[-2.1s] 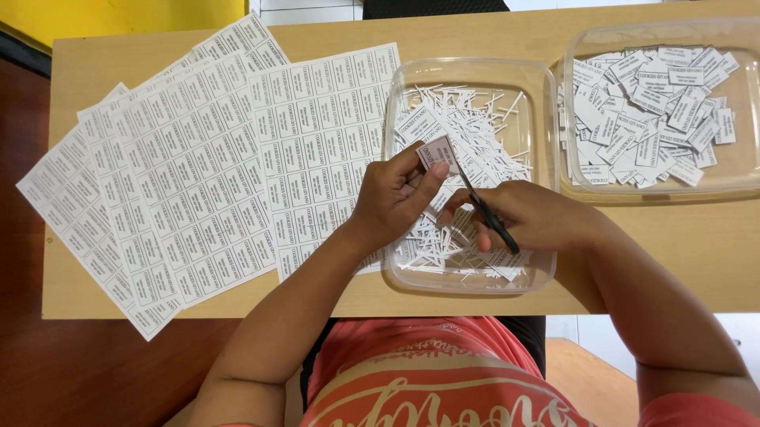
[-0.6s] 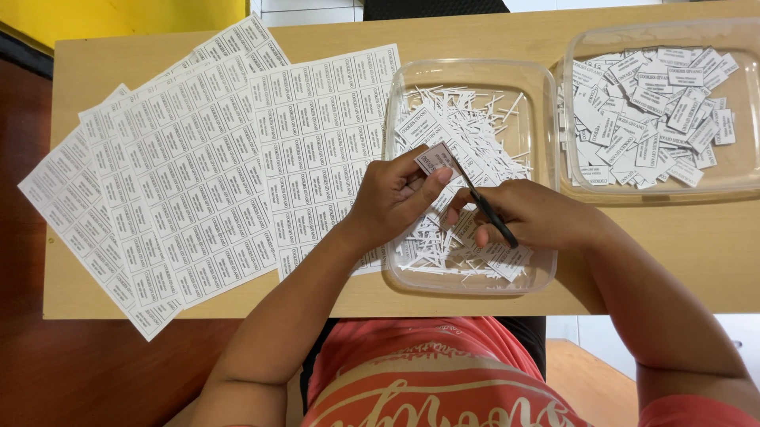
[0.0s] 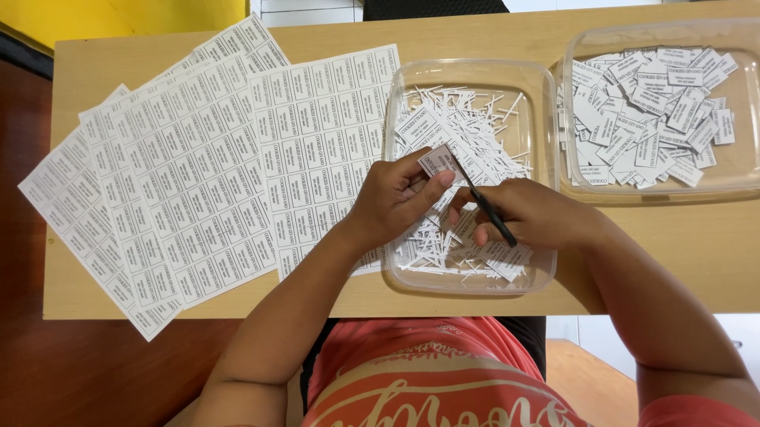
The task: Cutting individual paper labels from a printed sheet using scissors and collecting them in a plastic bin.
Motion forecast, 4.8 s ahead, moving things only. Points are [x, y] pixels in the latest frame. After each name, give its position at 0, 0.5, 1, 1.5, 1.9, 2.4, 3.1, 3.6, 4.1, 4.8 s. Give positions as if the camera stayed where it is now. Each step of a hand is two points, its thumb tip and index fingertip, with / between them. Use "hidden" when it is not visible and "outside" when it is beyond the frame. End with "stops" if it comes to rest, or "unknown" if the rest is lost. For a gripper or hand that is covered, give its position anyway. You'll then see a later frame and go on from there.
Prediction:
black-handled scissors: [479, 198] [481, 201] [482, 201] [522, 184] [501, 187] [484, 211] [485, 212] [482, 209] [482, 211] [509, 194]
small printed paper label: [437, 164] [444, 171] [449, 176] [455, 203] [438, 178] [436, 188] [437, 192] [436, 191] [438, 197] [448, 211]
left hand: [446, 176]/[442, 190] [452, 180]/[444, 197] [461, 185]/[448, 202] [462, 210]/[443, 218] [444, 178]/[442, 192] [444, 185]/[436, 199] [445, 185]/[434, 200] [442, 184]/[429, 200] [447, 191]/[433, 207] [457, 213]/[439, 218]
right hand: [469, 242]/[447, 208] [471, 243]/[450, 211] [465, 241]/[462, 223] [469, 199]/[468, 182] [469, 225]/[456, 190] [473, 259]/[476, 241] [477, 258]/[449, 226] [467, 256]/[471, 241] [468, 259]/[487, 241] [464, 222]/[461, 189]

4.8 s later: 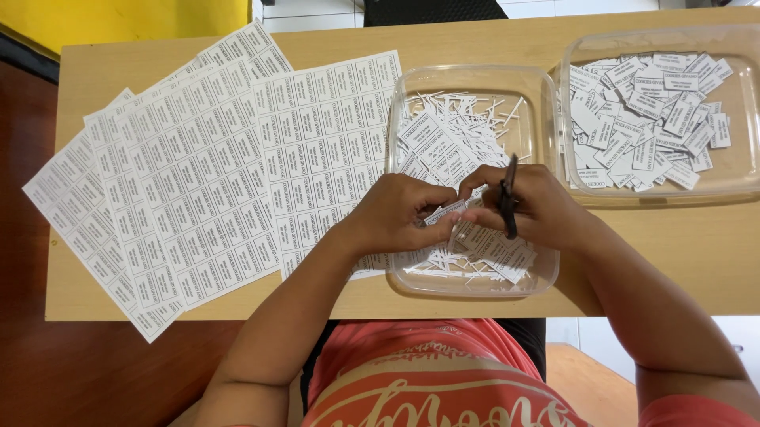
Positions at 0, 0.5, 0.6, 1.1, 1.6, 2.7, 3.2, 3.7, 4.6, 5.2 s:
black-handled scissors: [508, 197] [514, 190] [507, 191] [478, 208] [478, 208] [478, 202] [478, 202] [480, 204] [523, 183] [524, 185]
small printed paper label: [448, 213] [455, 185] [451, 181] [436, 164] [438, 167] [436, 164] [442, 170] [448, 177] [453, 185] [450, 201]
left hand: [457, 215]/[440, 220] [457, 195]/[442, 207] [455, 188]/[438, 205] [443, 177]/[434, 198] [443, 179]/[437, 197] [443, 178]/[439, 197] [455, 181]/[444, 204] [460, 188]/[445, 212] [454, 183]/[442, 213] [453, 197]/[459, 204]
right hand: [464, 224]/[461, 192] [467, 207]/[466, 199] [466, 217]/[463, 194] [473, 259]/[445, 219] [475, 257]/[445, 217] [465, 248]/[444, 214] [464, 244]/[448, 218] [464, 243]/[456, 225] [472, 201]/[470, 201] [473, 190]/[470, 191]

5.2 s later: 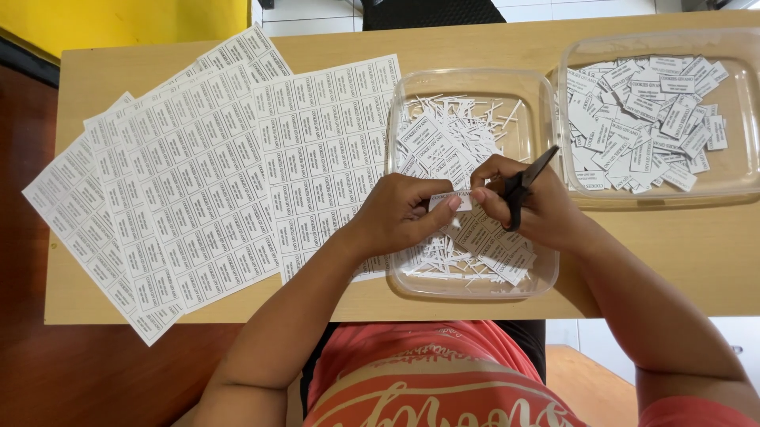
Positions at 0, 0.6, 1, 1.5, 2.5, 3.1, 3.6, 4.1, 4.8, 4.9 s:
black-handled scissors: [524, 186] [480, 209] [480, 208] [478, 205] [481, 202] [617, 143] [492, 169] [502, 171] [526, 189] [535, 178]
small printed paper label: [450, 203] [440, 177] [441, 178] [441, 178] [440, 175] [539, 123] hidden hidden hidden hidden
strip of printed paper labels: [462, 176] [462, 176] [462, 176] [462, 176] [462, 176] [462, 176] [469, 181] [460, 165] [434, 223] [437, 212]
left hand: [454, 198]/[460, 205] [441, 174]/[443, 198] [443, 176]/[442, 196] [445, 177]/[445, 195] [441, 173]/[445, 198] [446, 188]/[438, 201] [414, 157]/[404, 181] [415, 156]/[405, 180] [455, 201]/[439, 219] [456, 193]/[447, 212]
right hand: [473, 191]/[470, 192] [481, 250]/[445, 215] [478, 250]/[443, 211] [478, 249]/[442, 210] [467, 239]/[443, 209] [557, 133]/[562, 138] [473, 187]/[510, 160] [486, 188]/[506, 170] [469, 191]/[492, 186] [479, 173]/[502, 166]

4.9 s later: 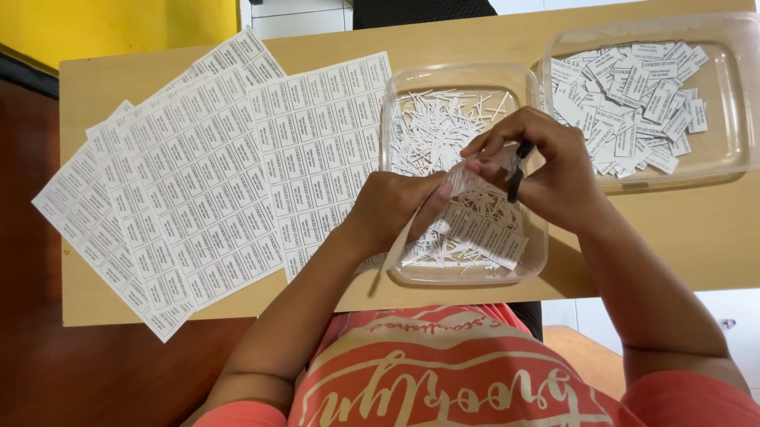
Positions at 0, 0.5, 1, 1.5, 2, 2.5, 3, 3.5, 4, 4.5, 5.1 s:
black-handled scissors: [518, 168] [555, 164] [477, 210] [478, 207] [480, 213] [486, 211] [488, 211] [476, 234] [471, 231] [471, 225] [475, 219]
strip of printed paper labels: [427, 204] [409, 179] [395, 179] [395, 176] [411, 187] [413, 186] [418, 195] [391, 200] [406, 203] [411, 204] [404, 225]
left hand: [446, 185]/[439, 203] [418, 184]/[431, 191] [407, 189]/[413, 222] [402, 184]/[413, 224] [418, 192]/[413, 219] [420, 197]/[413, 223] [426, 208]/[416, 231] [423, 199]/[422, 207] [428, 193]/[432, 235] [439, 196]/[427, 235] [439, 204]/[435, 242]
right hand: [466, 166]/[487, 158] [506, 204]/[515, 126] [451, 244]/[441, 209] [457, 249]/[450, 220] [457, 257]/[456, 242] [462, 251]/[453, 221] [469, 248]/[477, 242] [448, 274]/[440, 228] [447, 270]/[438, 231] [456, 270]/[458, 246] [446, 257]/[462, 252]

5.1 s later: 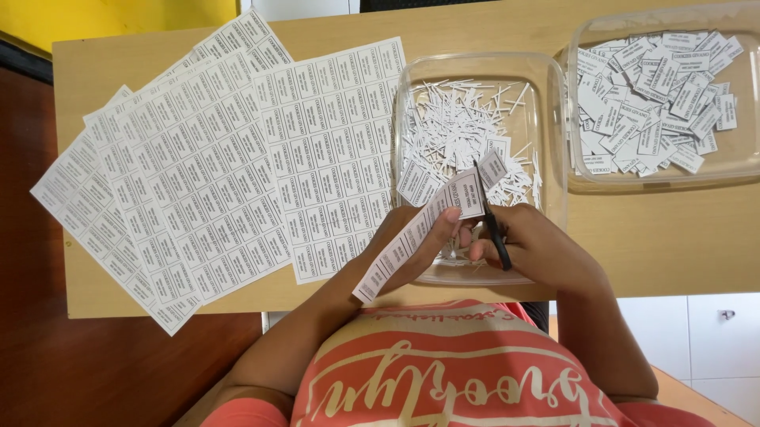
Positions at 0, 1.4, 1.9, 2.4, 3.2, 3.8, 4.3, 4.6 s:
black-handled scissors: [490, 218] [480, 230] [481, 226] [482, 221] [488, 244] [479, 225] [483, 223] [488, 224]
strip of printed paper labels: [420, 227] [427, 192] [432, 199] [430, 209] [424, 177] [437, 182] [446, 195] [448, 205]
left hand: [456, 205]/[450, 242] [440, 192]/[431, 223] [446, 198]/[432, 227] [452, 209]/[433, 239] [411, 190]/[415, 235] [422, 203]/[415, 241] [432, 212]/[420, 245] [437, 221]/[417, 250]
right hand: [461, 257]/[476, 251] [462, 278]/[443, 228] [458, 270]/[461, 247] [453, 263]/[474, 254] [457, 282]/[452, 236] [453, 269]/[452, 239] [455, 268]/[473, 254] [459, 265]/[480, 255]

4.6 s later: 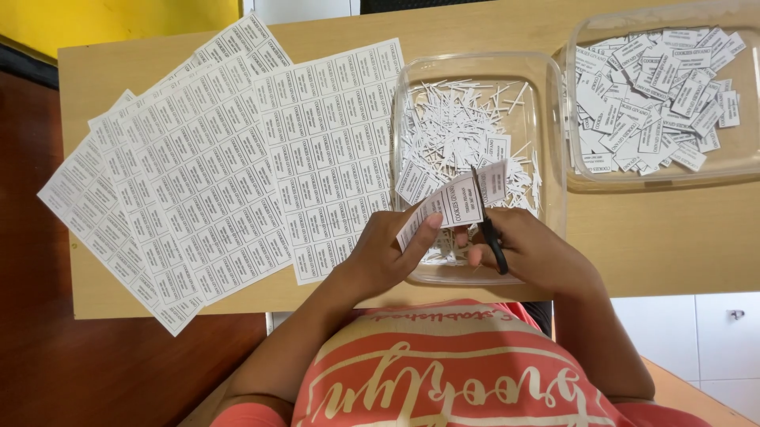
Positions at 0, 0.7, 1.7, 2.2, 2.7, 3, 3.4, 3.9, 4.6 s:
black-handled scissors: [487, 223] [482, 241] [477, 228] [480, 230] [522, 208] [505, 230] [470, 247] [471, 242] [472, 239]
strip of printed paper labels: [446, 204] [432, 173] [447, 184] [449, 201] [456, 208] [449, 195] [427, 178] [443, 192] [443, 216]
left hand: [435, 220]/[416, 250] [413, 200]/[405, 247] [427, 209]/[410, 249] [436, 216]/[420, 249] [441, 224]/[416, 255] [435, 213]/[417, 248] [418, 197]/[410, 237] [430, 213]/[416, 246] [443, 223]/[433, 254]
right hand: [457, 264]/[479, 255] [450, 294]/[443, 232] [454, 272]/[447, 232] [455, 275]/[476, 258] [467, 221]/[490, 234] [473, 259]/[475, 226] [446, 290]/[454, 257] [452, 290]/[439, 242] [455, 285]/[465, 260]

